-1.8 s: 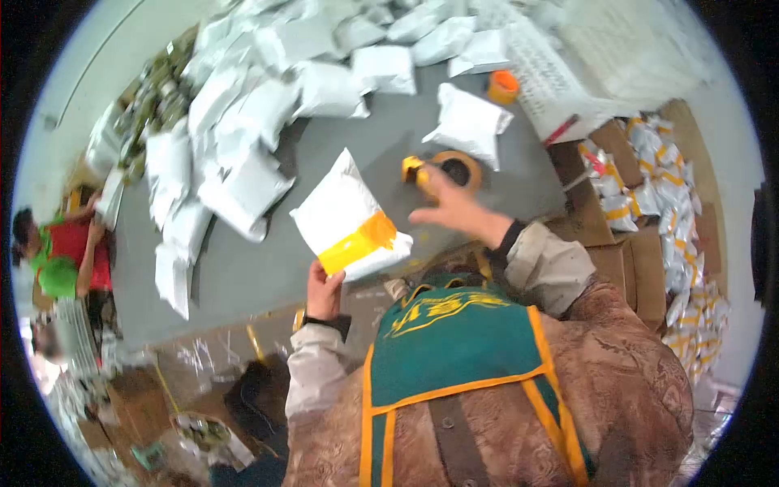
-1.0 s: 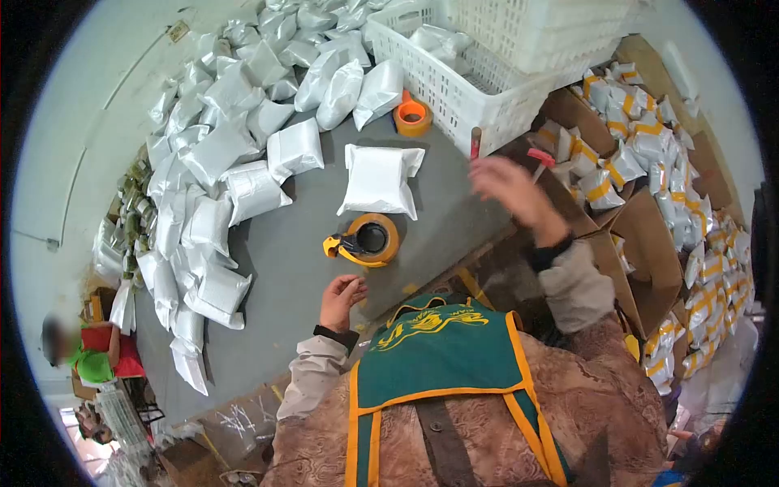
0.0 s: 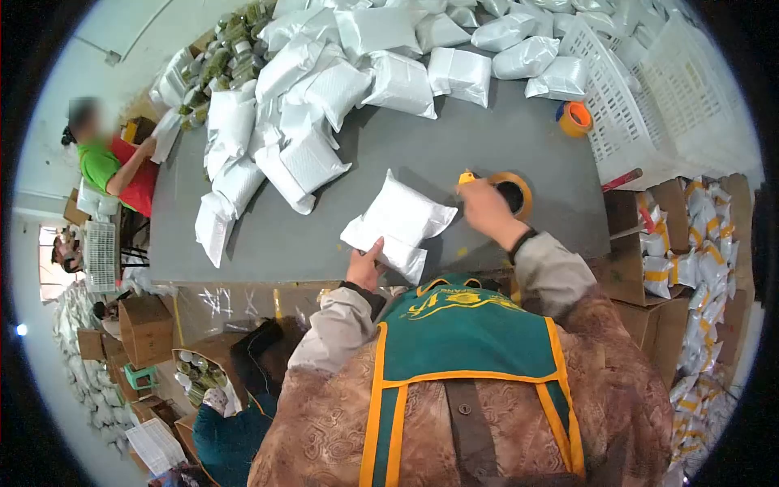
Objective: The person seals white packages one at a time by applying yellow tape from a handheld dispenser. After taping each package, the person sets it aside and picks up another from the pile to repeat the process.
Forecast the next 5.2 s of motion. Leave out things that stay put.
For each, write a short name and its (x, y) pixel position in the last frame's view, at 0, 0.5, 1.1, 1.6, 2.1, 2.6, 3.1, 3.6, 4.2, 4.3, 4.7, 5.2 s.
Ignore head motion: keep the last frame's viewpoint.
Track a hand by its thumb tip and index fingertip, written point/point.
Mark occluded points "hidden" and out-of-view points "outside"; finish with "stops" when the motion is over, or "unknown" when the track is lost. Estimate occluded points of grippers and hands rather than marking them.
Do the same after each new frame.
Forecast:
yellow tape dispenser with roll: (499, 195) (504, 196) (442, 257) (473, 243) (413, 223) (451, 236) (434, 237) (457, 200) (496, 191) (496, 191) (496, 191) (500, 185)
white package: (399, 224) (398, 221) (398, 221) (415, 219) (380, 204) (381, 214) (378, 217) (366, 205) (659, 224) (744, 262) hidden hidden
white package: (302, 168) (302, 168) (302, 168) (302, 168) (302, 168) (302, 168) (302, 168) (302, 168) (330, 151) (332, 150) (383, 178) (416, 208)
left hand: (380, 238)/(372, 233) (399, 259)/(405, 262) (370, 243)/(376, 242) (383, 235)/(374, 224) (386, 237)/(346, 218) (352, 220)/(353, 218) (352, 228)/(357, 223) (323, 222)/(351, 202) (342, 177)/(314, 161) (316, 160)/(277, 150) (365, 179)/(359, 186) (379, 232)/(376, 224)
right hand: (468, 205)/(468, 198) (507, 220)/(515, 209) (459, 274)/(472, 258) (465, 249)/(486, 248) (410, 232)/(428, 230) (443, 240)/(461, 232) (415, 236)/(433, 229) (454, 220)/(473, 200) (678, 271)/(672, 248) (724, 301)/(718, 276) (567, 216)/(571, 207) (500, 205)/(510, 197)

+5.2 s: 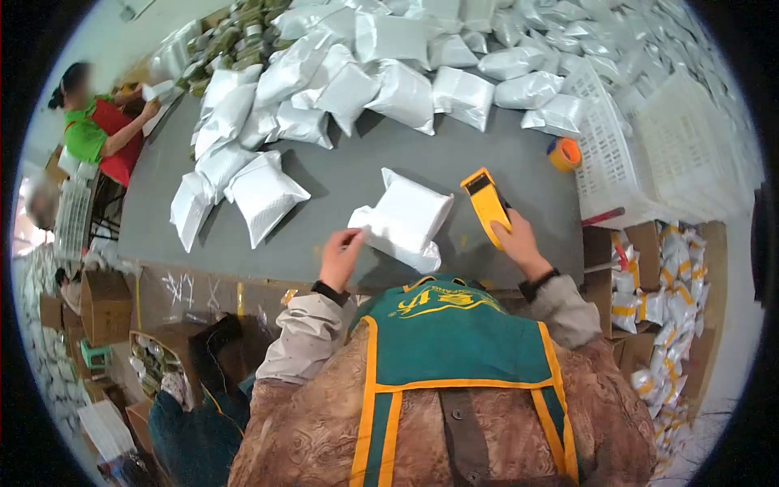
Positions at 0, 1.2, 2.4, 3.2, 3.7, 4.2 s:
yellow tape dispenser with roll: (489, 207) (475, 261) (412, 250) (462, 202) (462, 202) (438, 197)
white package: (404, 219) (419, 233) (397, 200) (581, 215) hidden hidden
white package: (265, 195) (265, 195) (265, 195) (265, 195) (323, 203) (341, 209)
left hand: (364, 237)/(362, 230) (383, 253)/(374, 218) (353, 207)/(370, 194) (298, 205)/(273, 181) (324, 230)/(323, 200) (346, 214)/(348, 201)
right hand: (488, 226)/(498, 220) (477, 259)/(489, 263) (403, 241)/(414, 233) (595, 223)/(576, 207) (495, 212)/(508, 202) (443, 224)/(455, 205)

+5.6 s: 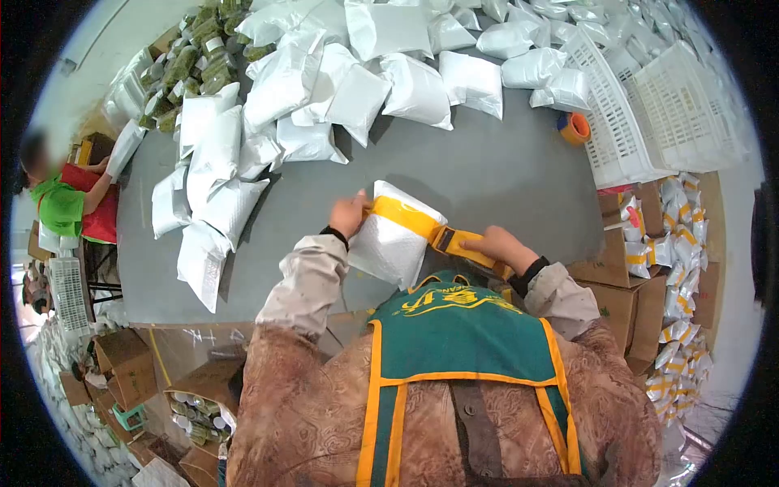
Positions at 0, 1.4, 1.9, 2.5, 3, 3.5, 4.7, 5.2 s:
yellow tape dispenser with roll: (470, 248) (495, 254) (448, 238) (459, 181) (459, 181) (471, 183) (472, 258) (495, 240)
white package: (396, 234) (413, 232) (389, 242) (513, 220) hidden hidden hidden hidden
white package: hidden hidden hidden hidden (318, 140) (380, 232) (438, 230) (438, 230)
white package: hidden hidden hidden hidden hidden (282, 239) (331, 205) (331, 205)
left hand: (371, 198)/(364, 205) (401, 227)/(387, 212) (374, 243)/(390, 245) (347, 138)/(363, 147) (284, 112)/(297, 110) (385, 287)/(380, 290) (411, 236)/(420, 238) (460, 241)/(476, 217)
right hand: (461, 244)/(484, 248) (491, 253)/(507, 259) (456, 245)/(475, 240) (571, 215)/(553, 207) (640, 228)/(633, 222) (467, 207)/(482, 180) (494, 280)/(501, 261) (520, 285)/(515, 279)

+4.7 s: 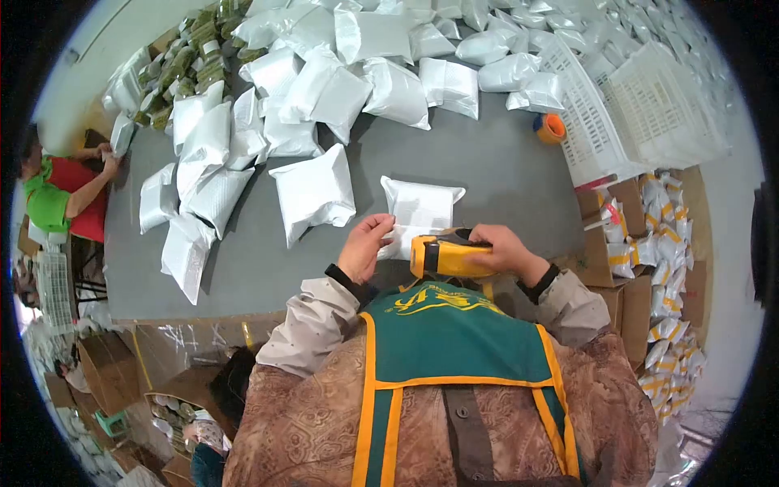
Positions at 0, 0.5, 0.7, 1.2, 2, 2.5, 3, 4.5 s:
yellow tape dispenser with roll: (450, 254) (471, 233) (469, 237) (464, 239) (469, 238) (479, 229) (540, 225) (501, 206)
torn strip of yellow tape: hidden hidden hidden hidden (406, 236) (408, 225) (356, 219) (416, 228)
left hand: (386, 219)/(395, 223) (429, 212)/(445, 191) (428, 220)/(439, 208) (421, 220)/(422, 217) (398, 240)/(394, 237) (392, 220)/(384, 215) (310, 224)/(307, 223) (357, 217)/(352, 217)
right hand: (468, 260)/(475, 243) (492, 259)/(487, 251) (491, 263)/(484, 257) (482, 269)/(473, 263) (486, 269)/(476, 256) (491, 265)/(484, 243) (545, 233)/(550, 218) (473, 235)/(472, 232)

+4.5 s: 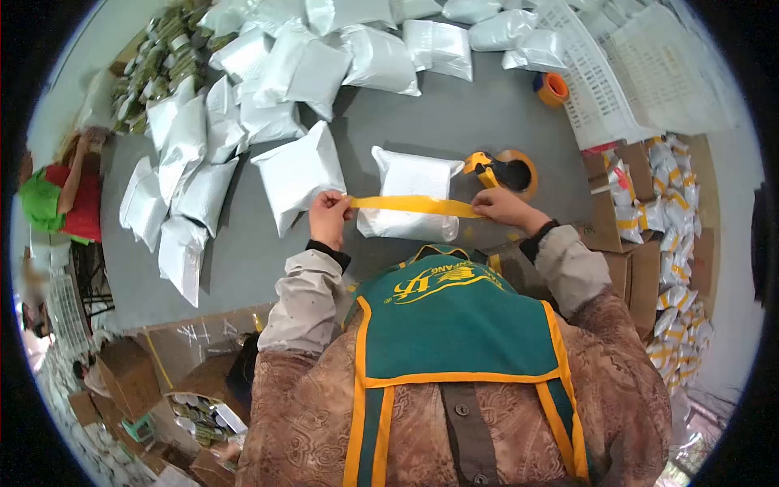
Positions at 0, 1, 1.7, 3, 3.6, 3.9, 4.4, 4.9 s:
yellow tape dispenser with roll: (503, 174) (503, 174) (469, 203) (431, 237) (424, 222) (421, 222) (413, 209) (390, 192)
white package: (411, 194) (422, 195) (438, 176) stops
torn strip of yellow tape: (411, 206) (406, 213) (427, 212) hidden hidden hidden hidden hidden
left hand: (347, 199)/(342, 200) (378, 217)/(372, 212) (436, 166)/(447, 148) (428, 241)/(435, 210) (393, 249)/(408, 202) (387, 265)/(403, 210) (409, 272)/(407, 197) (407, 253)/(376, 195)
right hand: (474, 209)/(474, 205) (476, 204)/(485, 185) (491, 221)/(486, 218) (492, 241)/(473, 234) (484, 229)/(465, 230) (483, 237)/(467, 231) (480, 235)/(465, 224) (424, 173)/(406, 184)

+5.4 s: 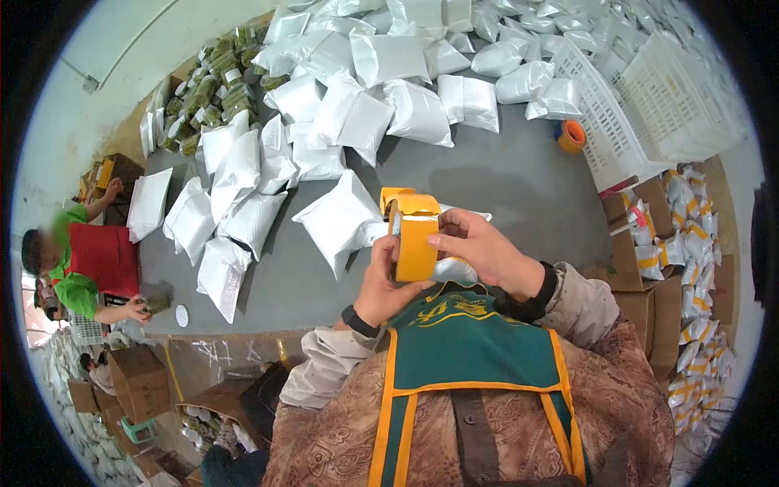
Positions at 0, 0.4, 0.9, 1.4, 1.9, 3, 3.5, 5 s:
yellow tape dispenser with roll: (414, 235) (428, 268) (474, 258) (497, 242) (484, 223) (505, 237) (515, 261) (497, 239)
left hand: (426, 280)/(404, 241) (411, 294)/(413, 269) (453, 307)/(451, 266) (506, 273)/(490, 236) (496, 266)/(479, 230) (503, 278)/(491, 232) (502, 257)/(511, 228) (438, 207)/(432, 205)
right hand: (434, 234)/(427, 229) (451, 276)/(440, 225) (514, 220)/(467, 208) (509, 215)/(501, 184) (510, 207)/(488, 219) (537, 227)/(511, 181) (526, 252)/(498, 220) (518, 254)/(509, 234)

